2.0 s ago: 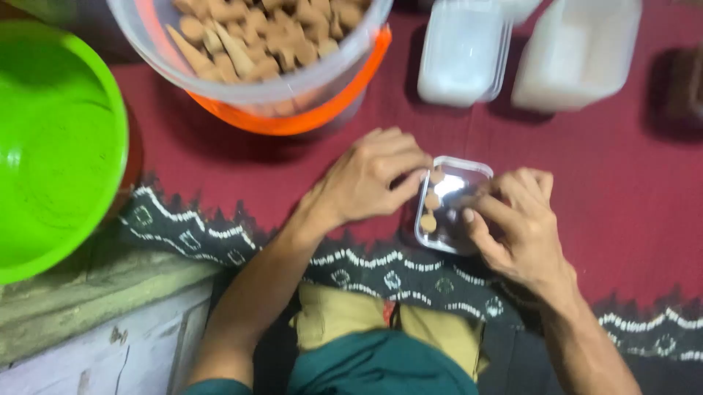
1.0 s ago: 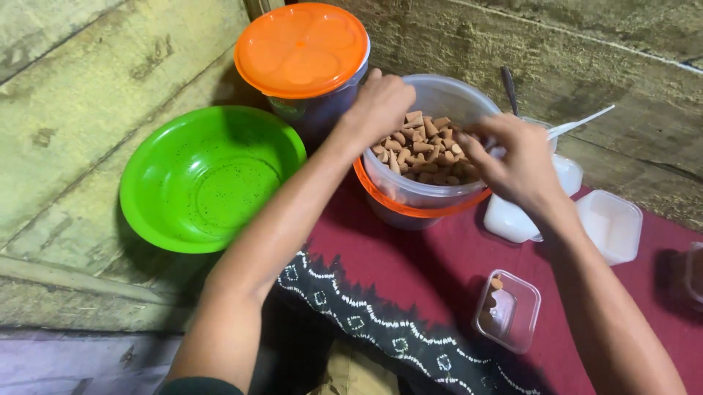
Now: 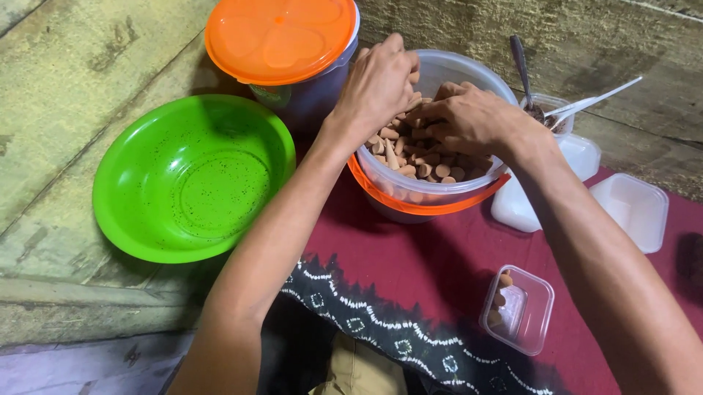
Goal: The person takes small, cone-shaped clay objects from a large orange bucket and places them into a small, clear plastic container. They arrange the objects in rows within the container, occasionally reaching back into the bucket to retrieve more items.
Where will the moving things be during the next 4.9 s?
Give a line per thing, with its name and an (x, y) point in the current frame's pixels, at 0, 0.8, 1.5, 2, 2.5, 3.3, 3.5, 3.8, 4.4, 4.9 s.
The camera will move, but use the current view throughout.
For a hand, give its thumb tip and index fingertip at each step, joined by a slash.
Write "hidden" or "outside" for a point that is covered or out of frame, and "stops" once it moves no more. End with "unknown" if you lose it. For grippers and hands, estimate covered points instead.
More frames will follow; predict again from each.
small brown clay cone: hidden (414, 77) (479, 171) (543, 265) (538, 263) (544, 261) (544, 253) (541, 258) (540, 255) (537, 244)
slender brown clay cone: hidden (465, 75) (508, 125) (602, 249) (575, 275) (549, 297) (539, 294) (542, 293) (543, 294) hidden
left hand: (404, 76)/(408, 78) (413, 70)/(418, 63) (421, 86)/(429, 80) (524, 255)/(550, 260) (534, 255)/(549, 253) (548, 260)/(543, 257) (548, 251)/(543, 249) (541, 252)/(542, 251) (539, 247)/(540, 246) (538, 239)/(537, 237)
right hand: (440, 137)/(407, 116) (476, 73)/(474, 67) (497, 136)/(516, 124) (588, 255)/(603, 233) (578, 279)/(577, 267) (550, 294)/(556, 288) (545, 297)/(548, 282) (542, 297)/(554, 289) (544, 300)/(544, 281) (523, 294)/(524, 273)

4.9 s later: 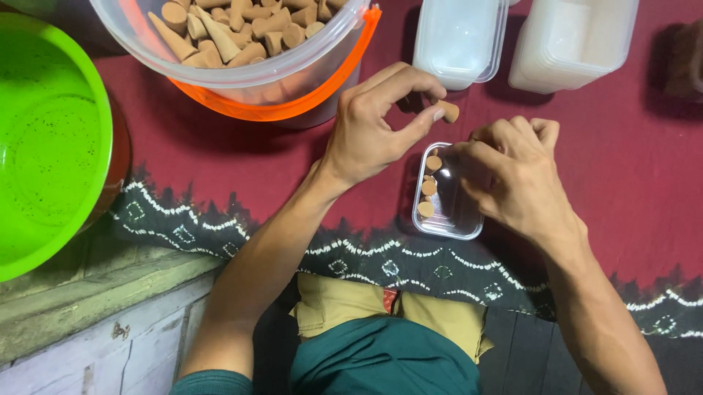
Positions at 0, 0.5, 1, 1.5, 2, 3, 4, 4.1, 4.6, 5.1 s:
small brown clay cone: (448, 111) (447, 112) (449, 118) (465, 156) (465, 164) (449, 156) stops
left hand: (446, 104)/(441, 103) (452, 110)/(443, 108) (454, 114)/(444, 109) (461, 145)/(457, 133) (476, 166)/(478, 158) (460, 127)/(453, 127) (448, 140)/(445, 139) stops
right hand: (457, 173)/(454, 148) (461, 173)/(450, 147) (458, 170)/(462, 151) (464, 166)/(480, 150) (464, 172)/(479, 163) (462, 178)/(468, 171) (446, 179)/(455, 165) (444, 179)/(455, 165) (448, 177)/(455, 161) (450, 175)/(455, 159)

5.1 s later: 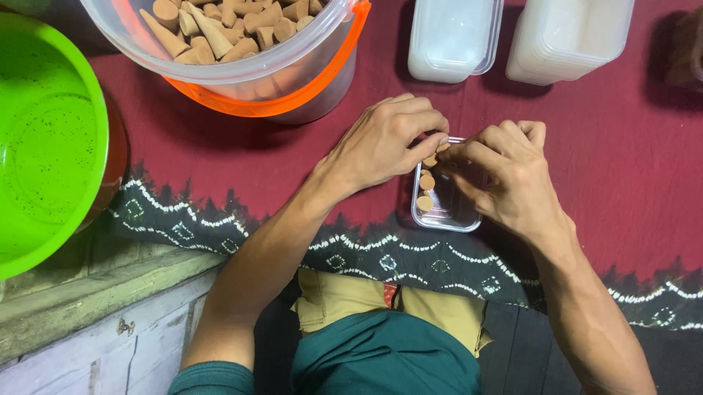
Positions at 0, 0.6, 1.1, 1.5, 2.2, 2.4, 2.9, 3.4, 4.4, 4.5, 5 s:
right hand: (447, 169)/(451, 153) (447, 169)/(448, 152) (462, 173)/(463, 148) (464, 169)/(461, 150) (446, 169)/(457, 157) (446, 170)/(465, 162) (446, 176)/(449, 159) (440, 173)/(446, 155) (446, 176)/(452, 159) stops

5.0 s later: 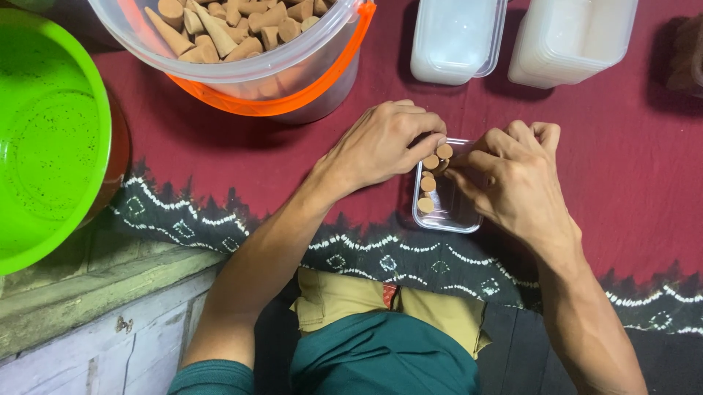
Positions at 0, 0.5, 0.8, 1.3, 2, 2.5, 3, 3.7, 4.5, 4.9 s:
left hand: (443, 135)/(435, 139) (442, 135)/(434, 141) (448, 143)/(445, 132) (447, 149)/(452, 129) (448, 150)/(453, 132) (448, 151)/(452, 136) (450, 148)/(452, 134) stops
right hand: (450, 177)/(457, 160) (451, 177)/(453, 159) (451, 173)/(452, 157) (447, 171)/(466, 162) (453, 165)/(479, 164) (450, 173)/(473, 165) (443, 175)/(466, 164) (448, 172)/(470, 163) (445, 174)/(459, 161) (449, 169)/(467, 163)

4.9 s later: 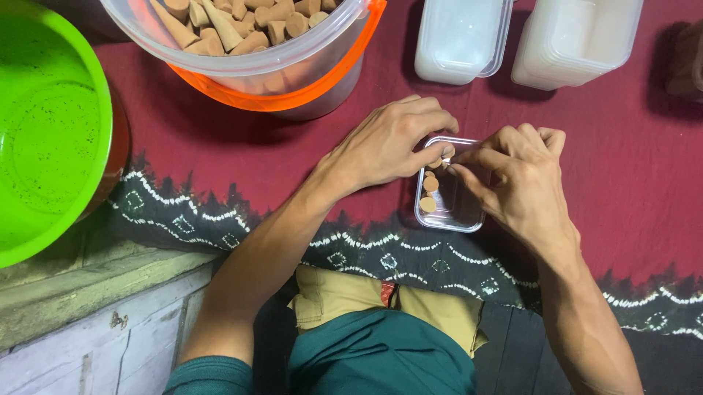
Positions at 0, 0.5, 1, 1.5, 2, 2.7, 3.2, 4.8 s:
left hand: (449, 146)/(451, 132) (447, 129)/(451, 123) (449, 126)/(452, 120) outside outside outside outside (372, 98)/(374, 40)
right hand: (452, 170)/(470, 163) (466, 158)/(481, 156) (475, 150)/(474, 141) (305, 20)/(314, 12) (244, 18)/(253, 6) outside outside outside

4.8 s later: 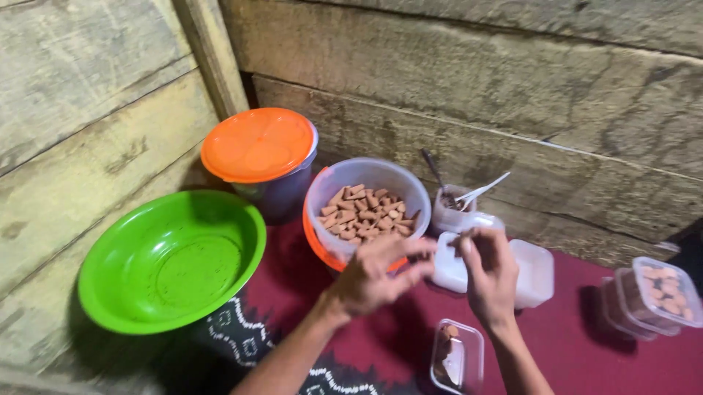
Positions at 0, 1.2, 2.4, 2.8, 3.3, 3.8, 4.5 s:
small brown clay cone: hidden (455, 311) (466, 320) (461, 311) (456, 321) (452, 316) (455, 315)
pale tan clay cone: hidden hidden (487, 340) (498, 335) (472, 349) (461, 351) (475, 329)
left hand: (430, 267)/(435, 249) (452, 313)/(462, 303) (468, 322)/(470, 308) (460, 320)/(465, 303) (456, 329)/(460, 314) (456, 321)/(456, 308) (456, 322)/(456, 305)
right hand: (465, 240)/(466, 235) (467, 355)/(474, 358) (486, 343)/(486, 341) (492, 339)/(493, 334) (469, 357)/(473, 337) (458, 361)/(462, 350) (481, 344)/(492, 341)

